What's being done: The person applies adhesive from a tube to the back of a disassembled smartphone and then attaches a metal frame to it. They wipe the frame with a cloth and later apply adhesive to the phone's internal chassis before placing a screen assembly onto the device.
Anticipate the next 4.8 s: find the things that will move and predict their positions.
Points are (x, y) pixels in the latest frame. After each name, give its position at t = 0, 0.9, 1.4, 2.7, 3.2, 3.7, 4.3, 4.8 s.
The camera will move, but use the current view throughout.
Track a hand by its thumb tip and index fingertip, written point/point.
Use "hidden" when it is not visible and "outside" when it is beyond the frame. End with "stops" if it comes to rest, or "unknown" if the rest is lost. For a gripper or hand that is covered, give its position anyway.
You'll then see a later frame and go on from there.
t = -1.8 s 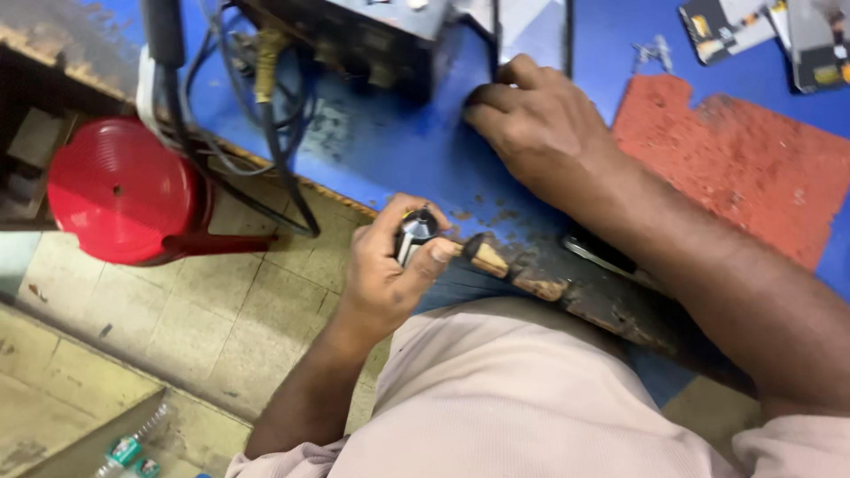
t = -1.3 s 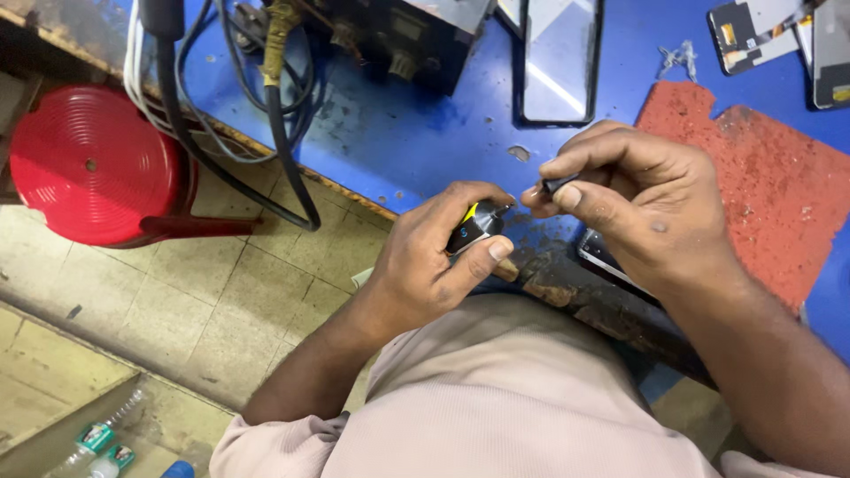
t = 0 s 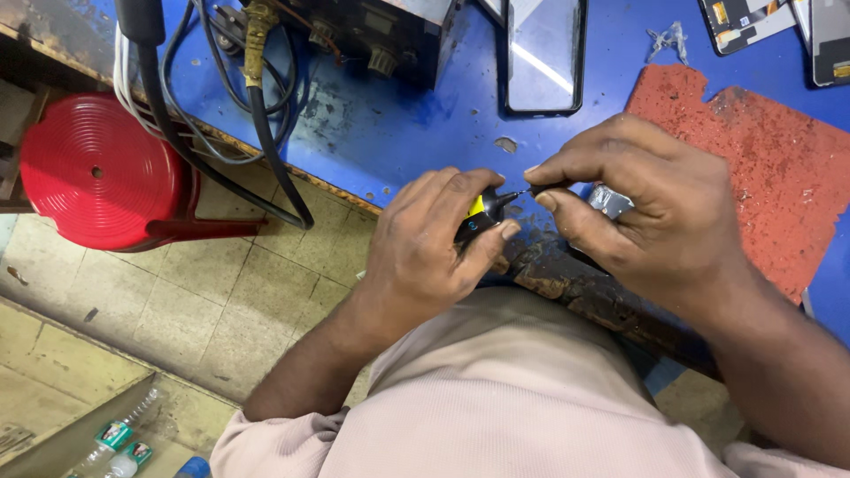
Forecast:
black and yellow glue tube: (470, 220) (477, 138) (456, 102) (486, 121) stops
small black glue cap: (541, 190) (522, 120) (542, 77) (529, 80) stops
black and silver phone chassis: (611, 212) (611, 212) (611, 212) (611, 212) (611, 212) (611, 212) (611, 212) (633, 235)
screen assembly with orange flex cable: (829, 37) (829, 37) hidden outside (827, 99) outside outside outside
left hand: (511, 228)/(497, 178) (499, 157)/(503, 86) (436, 116)/(472, 109) outside outside unknown
right hand: (554, 195)/(548, 173) (762, 173)/(764, 160) unknown

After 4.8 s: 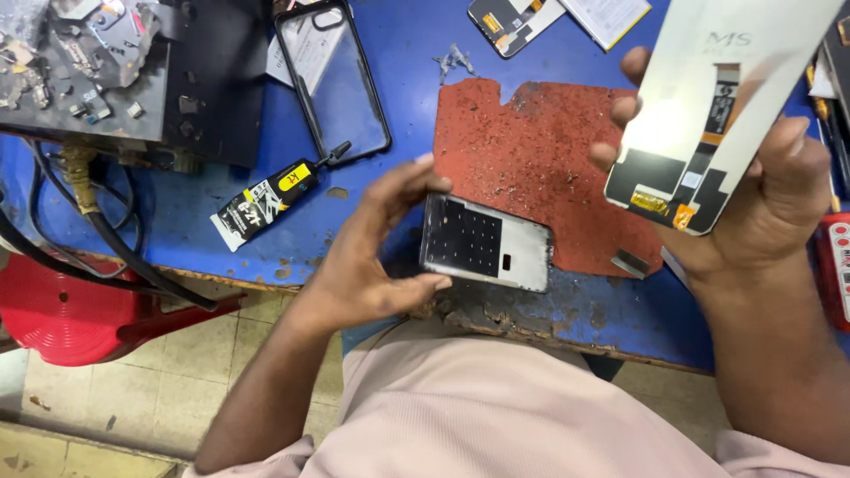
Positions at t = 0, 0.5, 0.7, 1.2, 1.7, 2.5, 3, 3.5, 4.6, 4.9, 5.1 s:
black and silver phone chassis: (486, 243) (545, 9) (552, 56) (551, 48) (536, 63) (552, 95) (572, 116) (568, 116) (544, 102) (551, 106) (551, 109)
screen assembly with orange flex cable: (711, 100) outside (844, 65) (830, 42) (640, 106) (639, 122) stops
small white cloth: hidden hidden hidden hidden hidden (771, 184) (764, 160) (661, 25) (731, 92) (646, 54) (615, 30)
left hand: (448, 287)/(425, 162) (530, 35)/outside outside outside outside (504, 4)/outside (531, 28)/(611, 10) (535, 25)/(599, 20) (491, 5)/outside (501, 21)/(573, 3) (512, 25)/(572, 26)
right hand: (808, 137)/(697, 100) (766, 140)/(810, 25) (746, 153)/(787, 44) (724, 154)/(771, 50) (670, 84)/(655, 50) (741, 203)/(774, 205) (687, 187)/(722, 172) (638, 80)/(626, 47) (690, 116)/(711, 91) (676, 77)/(689, 47) (627, 65)/(629, 33)

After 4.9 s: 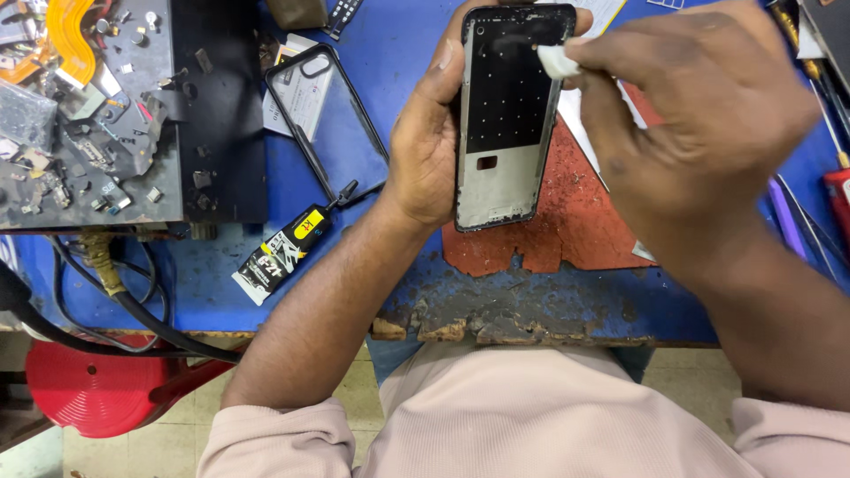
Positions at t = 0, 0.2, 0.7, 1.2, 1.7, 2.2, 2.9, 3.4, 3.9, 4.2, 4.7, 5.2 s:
black and silver phone chassis: (509, 118) (510, 121) (502, 114) (500, 107) (503, 113) (476, 99) (481, 92) (464, 99) (461, 95) (462, 93) (452, 87) (459, 89)
small white cloth: (558, 60) (525, 43) (466, 122) (519, 185) (558, 69) (477, 110) (512, 71) (424, 142) (426, 185) (435, 191) (715, 71) hidden
left hand: (447, 50)/(513, 22) (458, 52)/(516, 42) (445, 41)/(514, 30) (436, 39)/(506, 10) (439, 39)/(503, 21) (409, 27)/(485, 32) (424, 35)/(472, 32) (423, 49)/(469, 44) (415, 33)/(479, 41) (412, 29)/(476, 40) (388, 17)/(473, 33) (393, 11)/(480, 31)
right hand: (620, 72)/(624, 43) (571, 69)/(563, 40) (498, 126)/(482, 110) (538, 189)/(541, 164) (610, 98)/(630, 74) (517, 116)/(505, 110) (549, 77)/(550, 62) (470, 137)/(454, 135) (456, 187)/(440, 172) (473, 206)/(450, 185) (731, 84)/(739, 72) (726, 97)/(719, 79)

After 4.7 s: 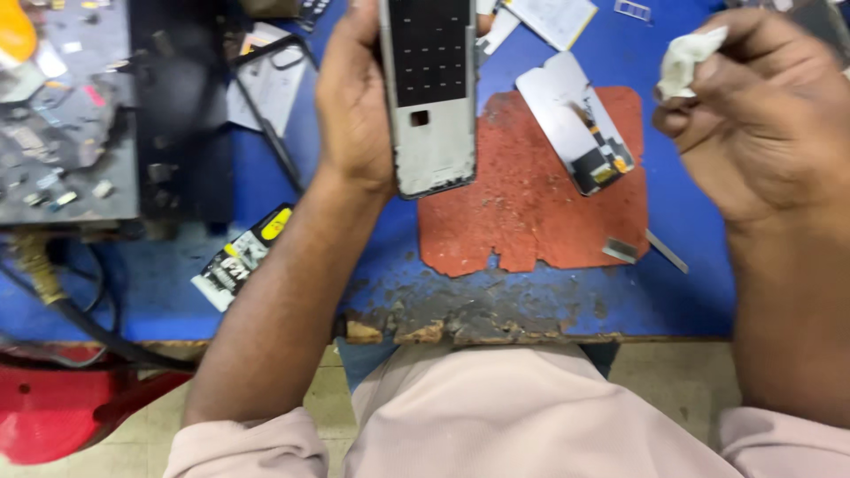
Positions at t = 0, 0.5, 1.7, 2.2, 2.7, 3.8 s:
black and silver phone chassis: (430, 77) (437, 79) (423, 65) (434, 47) (472, 45) (515, 75)
screen assembly with orange flex cable: (574, 123) (574, 123) (680, 17) (636, 30) (659, 10) (546, 48)
small white cloth: (688, 61) hidden hidden (786, 61) stops
left hand: (363, 2)/(451, 21) outside/(458, 19) outside outside (444, 19)/outside (514, 94)/outside
right hand: (702, 76)/(710, 65) (696, 91)/(690, 73) outside (757, 4)/outside (661, 79)/(630, 12) (535, 164)/(553, 75)

